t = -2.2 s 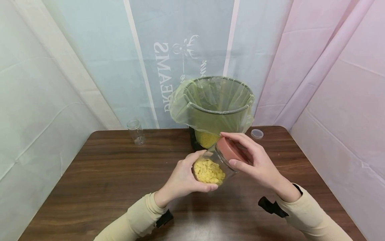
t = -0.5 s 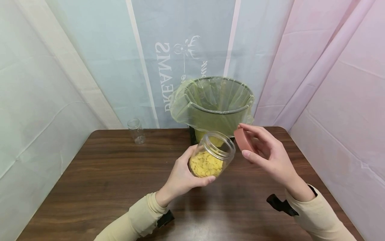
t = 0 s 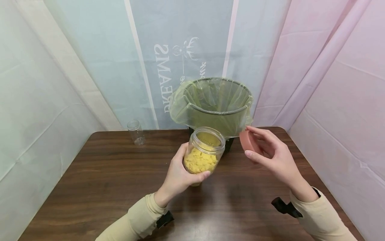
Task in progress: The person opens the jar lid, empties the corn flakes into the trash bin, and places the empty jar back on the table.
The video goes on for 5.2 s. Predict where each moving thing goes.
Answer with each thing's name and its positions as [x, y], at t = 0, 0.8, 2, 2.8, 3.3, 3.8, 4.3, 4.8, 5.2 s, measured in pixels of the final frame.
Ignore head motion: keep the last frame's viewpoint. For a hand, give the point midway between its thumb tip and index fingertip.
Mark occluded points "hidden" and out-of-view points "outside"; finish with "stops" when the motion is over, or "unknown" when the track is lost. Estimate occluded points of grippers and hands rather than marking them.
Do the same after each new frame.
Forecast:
large clear plastic jar: [204, 152] [190, 149] [176, 147] [173, 148] [171, 147] [172, 147] [171, 147] [172, 146] [174, 145]
reddish-brown jar lid: [250, 143] [256, 143] [259, 142] stops
left hand: [207, 160] [194, 157] [181, 154] [177, 154] [175, 153] [175, 153] [175, 153] [176, 152] [179, 151]
right hand: [252, 141] [258, 139] [262, 137] [262, 137] [263, 138] [263, 140] stops

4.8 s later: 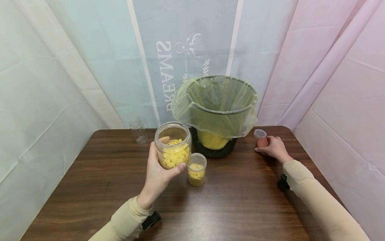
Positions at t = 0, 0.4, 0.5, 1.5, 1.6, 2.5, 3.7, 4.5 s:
large clear plastic jar: [174, 146] [176, 145] [177, 144] [183, 132] [184, 130] [188, 125] [186, 101] [188, 84]
left hand: [178, 152] [181, 151] [181, 151] [187, 138] [188, 137] [192, 131] [187, 105] [186, 87]
right hand: [266, 144] [266, 142] [267, 142] [279, 131] [279, 129] [266, 106] [258, 100] [258, 100]

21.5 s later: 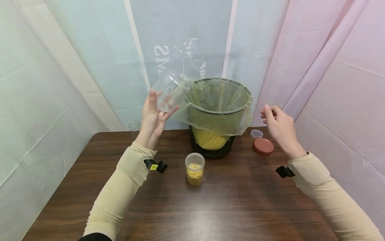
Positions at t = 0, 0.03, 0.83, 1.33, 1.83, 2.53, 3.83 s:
large clear plastic jar: [170, 90] [170, 90] [154, 97] [149, 101] [148, 106] [148, 113] [144, 128]
left hand: [158, 89] [157, 90] [144, 99] [144, 104] [147, 107] [149, 114] [144, 128]
right hand: [268, 108] [269, 109] [269, 118] [267, 125] [269, 129] [263, 136] [257, 149]

